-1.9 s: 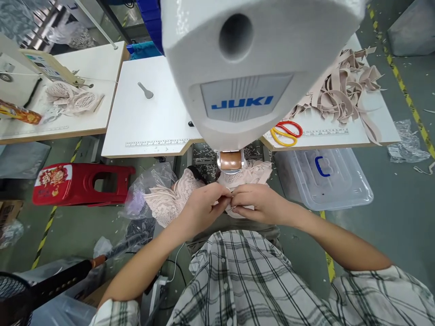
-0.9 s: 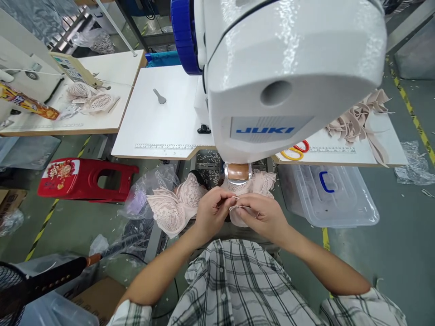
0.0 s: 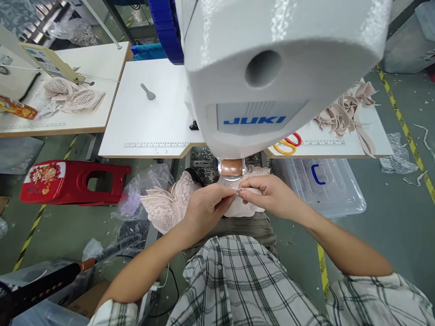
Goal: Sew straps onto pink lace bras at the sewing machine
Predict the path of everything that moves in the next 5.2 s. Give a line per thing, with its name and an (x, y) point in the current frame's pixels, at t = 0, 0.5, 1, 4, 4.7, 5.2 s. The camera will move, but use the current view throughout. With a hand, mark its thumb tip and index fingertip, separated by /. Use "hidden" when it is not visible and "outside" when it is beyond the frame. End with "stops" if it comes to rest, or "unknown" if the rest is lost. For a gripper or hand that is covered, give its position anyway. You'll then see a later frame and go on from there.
pink lace bra: (241, 206) (239, 204) (241, 194) (247, 184) (233, 222) (208, 208)
left hand: (233, 194)/(236, 196) (234, 190)/(237, 193) (227, 178)/(224, 179) (219, 173)/(226, 173) (218, 196)/(220, 207) (190, 187)/(189, 192)
right hand: (239, 192)/(239, 200) (238, 196)/(237, 200) (237, 173)/(242, 182) (240, 159)/(231, 156) (228, 207)/(231, 212) (201, 183)/(207, 183)

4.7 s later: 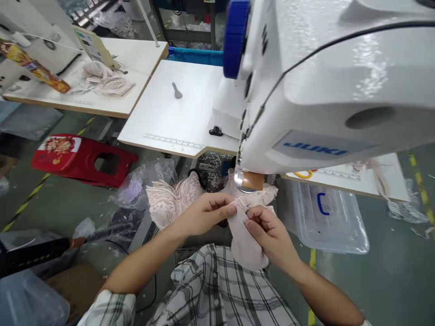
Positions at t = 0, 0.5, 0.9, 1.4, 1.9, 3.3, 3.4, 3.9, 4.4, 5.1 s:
pink lace bra: (246, 235) (216, 215) (227, 218) (231, 219) (247, 221) (229, 216) (229, 216) (228, 211) (240, 217) (262, 220)
red and yellow scissors: (302, 175) (302, 175) (302, 175) (302, 175) (301, 170) (247, 221) (245, 219) (248, 218) (302, 171) (319, 171)
left hand: (236, 206)/(234, 216) (203, 190)/(200, 194) (221, 193)/(225, 200) (225, 195)/(228, 203) (229, 194)/(226, 208) (227, 191)/(224, 202) (227, 191)/(225, 202) (222, 188)/(221, 197) (215, 186)/(220, 187) (262, 198)/(250, 214)
right hand: (244, 219)/(243, 225) (216, 188)/(219, 189) (227, 202)/(224, 198) (230, 198)/(225, 197) (303, 165)/(301, 157) (247, 229)/(247, 214) (244, 226)/(243, 211) (247, 221)/(246, 210) (298, 170)/(300, 167) (272, 201)/(260, 204)

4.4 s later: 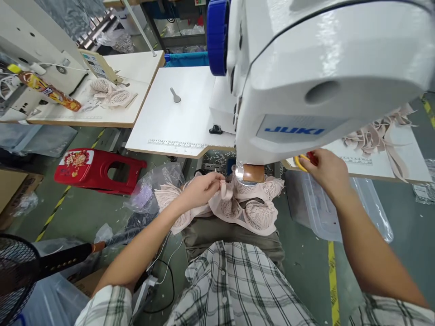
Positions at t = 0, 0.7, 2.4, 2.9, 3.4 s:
pink lace bra: (245, 210) (265, 211) (264, 187) stops
red and yellow scissors: (304, 160) (318, 151) stops
left hand: (218, 183)/(223, 183) (262, 189)/(253, 206) (244, 176)/(244, 178) stops
right hand: (301, 159)/(304, 157) (273, 191)/(263, 195) unknown

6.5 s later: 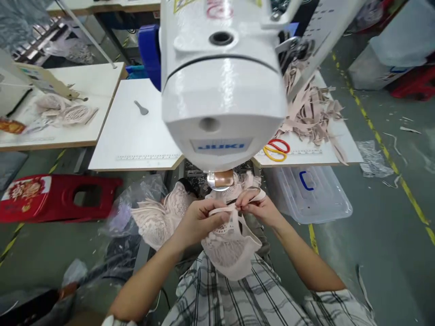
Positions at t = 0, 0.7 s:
pink lace bra: (230, 244) (219, 233)
pink bra strap: (235, 207) (229, 195)
left hand: (231, 212)/(229, 214) (221, 206)/(214, 223)
right hand: (242, 208)/(243, 207) (239, 190)/(238, 193)

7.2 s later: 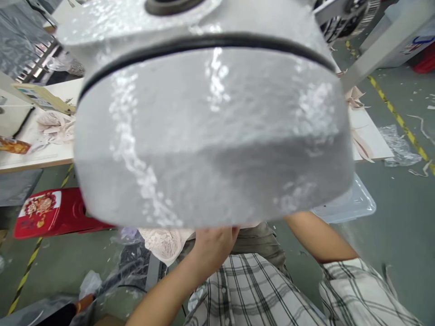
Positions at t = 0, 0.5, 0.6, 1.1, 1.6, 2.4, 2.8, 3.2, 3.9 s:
pink lace bra: (246, 225) (241, 212) (241, 211) (241, 212) (243, 210) (264, 261) (232, 247) (237, 224) (240, 236)
pink bra strap: hidden hidden hidden hidden hidden (236, 219) (134, 218) (156, 219) (224, 219)
left hand: (237, 211)/(236, 188) (215, 199)/(212, 187) (215, 197)/(211, 186) (219, 198)/(209, 189) (219, 197)/(208, 192) (234, 222)/(249, 232) (63, 197)/(82, 205) (113, 192)/(112, 209) (222, 222)/(219, 230)

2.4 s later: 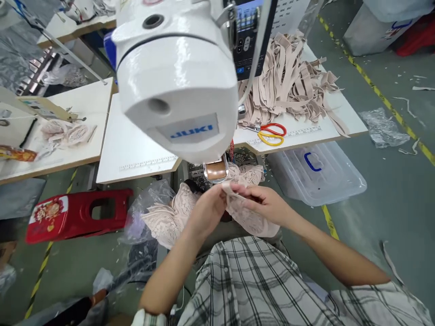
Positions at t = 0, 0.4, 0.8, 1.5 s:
pink lace bra: (250, 216) (225, 213) (230, 197) (233, 206)
pink bra strap: (226, 187) (141, 196) (160, 200) (218, 194)
left hand: (222, 182)/(236, 193) (82, 178)/(98, 181) (120, 178)/(121, 190) (217, 196)/(215, 204)
right hand: (239, 202)/(236, 204) (255, 203)/(256, 209) (261, 185)/(265, 183) (223, 196)/(226, 199)

